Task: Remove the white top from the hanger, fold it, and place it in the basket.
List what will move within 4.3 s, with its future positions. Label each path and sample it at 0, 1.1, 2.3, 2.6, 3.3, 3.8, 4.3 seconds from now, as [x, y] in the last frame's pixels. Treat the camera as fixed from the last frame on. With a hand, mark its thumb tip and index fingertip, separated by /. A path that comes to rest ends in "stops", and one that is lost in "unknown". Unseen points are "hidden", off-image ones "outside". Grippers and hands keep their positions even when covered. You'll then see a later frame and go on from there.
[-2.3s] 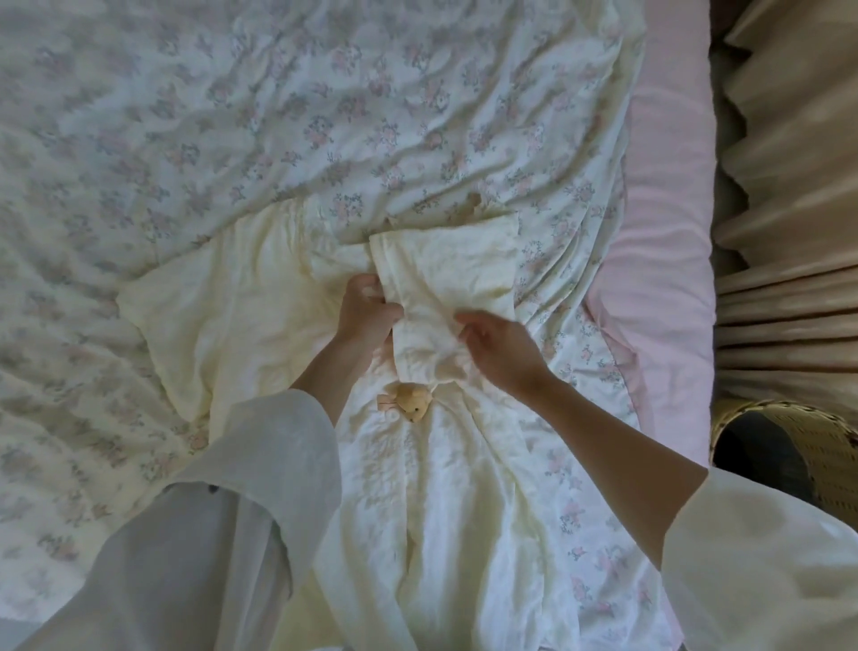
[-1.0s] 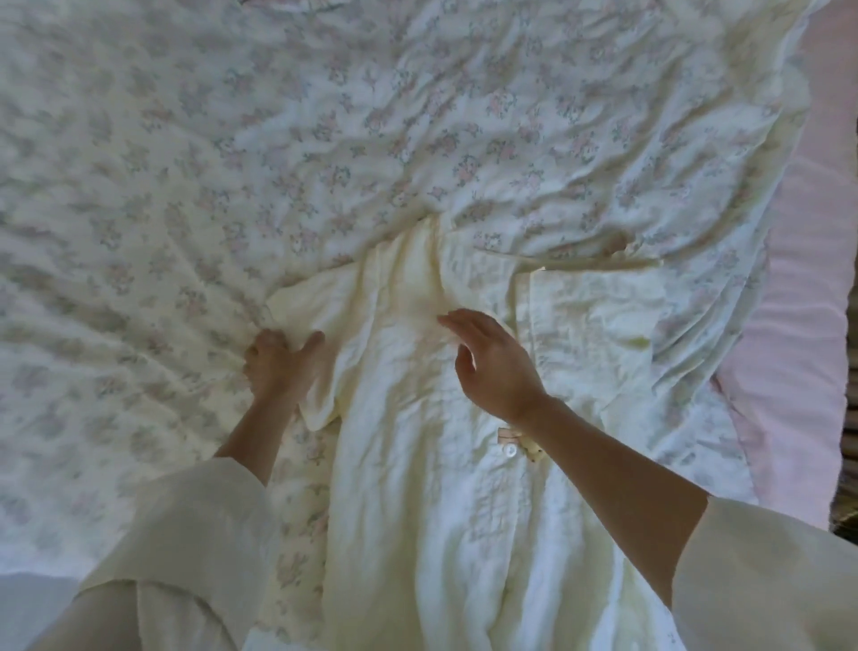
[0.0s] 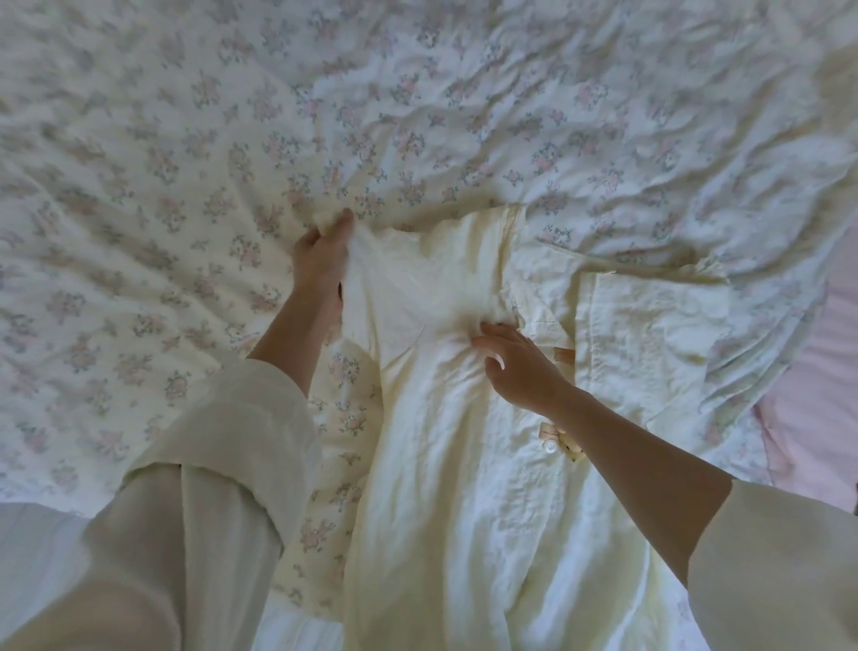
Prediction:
white short-sleeved top: [509, 430] [507, 445] [568, 459] [562, 451] [638, 328] [601, 432] [594, 443]
left hand: [359, 213]/[360, 228] [386, 356]/[366, 353] [513, 321]/[487, 290] [529, 255]/[484, 233] [641, 53]/[627, 37] [523, 329]/[531, 313] [548, 339]/[524, 347]
right hand: [488, 356]/[468, 337] [484, 357]/[467, 336] [664, 323]/[693, 304] [675, 292]/[696, 293] [844, 115]/outside [729, 363]/[739, 344] [723, 399]/[669, 401]

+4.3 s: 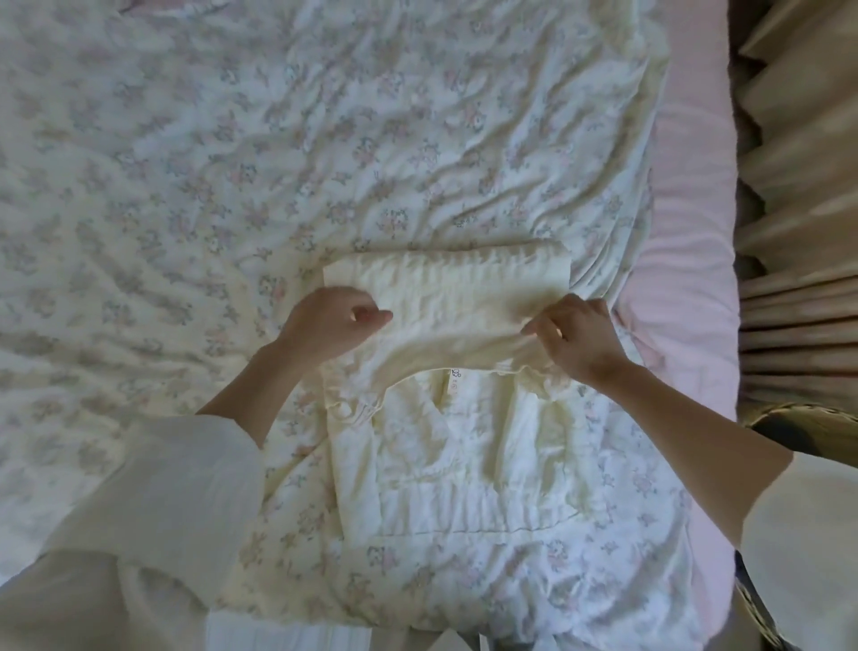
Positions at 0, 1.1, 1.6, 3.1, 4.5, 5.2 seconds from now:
white short-sleeved top: [456, 389] [458, 387] [467, 332] [458, 372] [533, 371] [538, 364]
left hand: [390, 311]/[376, 324] [384, 283]/[373, 245] [348, 297]/[365, 258] [370, 354]/[343, 347] [531, 367]/[540, 355] [551, 389]/[520, 397]
right hand: [542, 318]/[523, 333] [538, 271]/[533, 247] [583, 281]/[582, 259] [550, 370]/[565, 390] [612, 326]/[542, 338] [555, 374]/[577, 376]

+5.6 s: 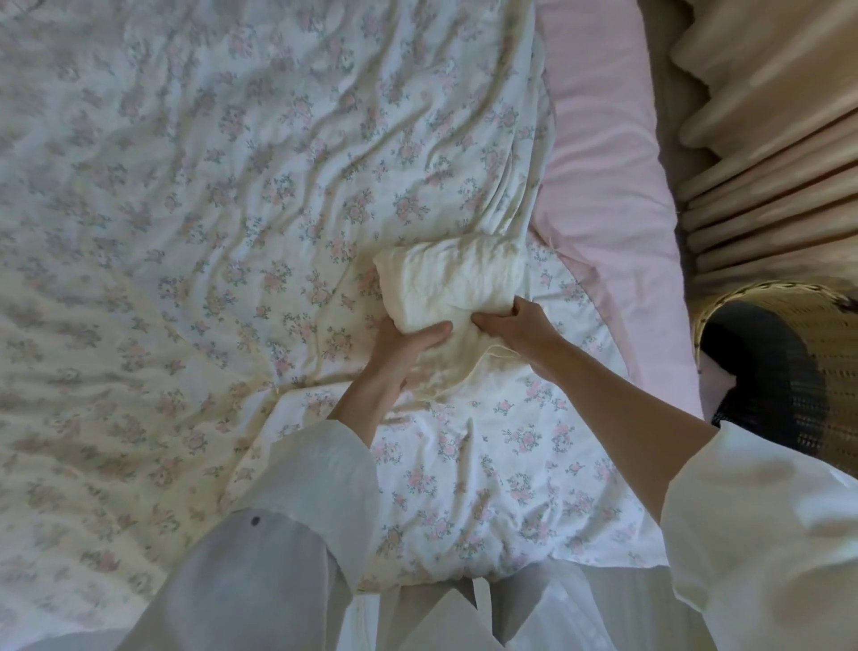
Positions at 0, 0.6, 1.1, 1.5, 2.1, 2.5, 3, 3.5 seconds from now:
white short-sleeved top: [453, 306] [497, 346] [608, 441] [728, 593] outside [851, 451] [683, 391] [700, 391]
left hand: [455, 325]/[435, 306] [482, 334]/[497, 285] [590, 422]/[522, 338] [693, 646]/[657, 497] outside [845, 444]/[795, 369] [667, 381]/[657, 337] [694, 398]/[699, 369]
right hand: [470, 319]/[482, 313] [516, 344]/[503, 217] [676, 395]/[660, 367] [799, 552]/[764, 500] outside outside [697, 399]/[711, 385] [706, 401]/[724, 366]

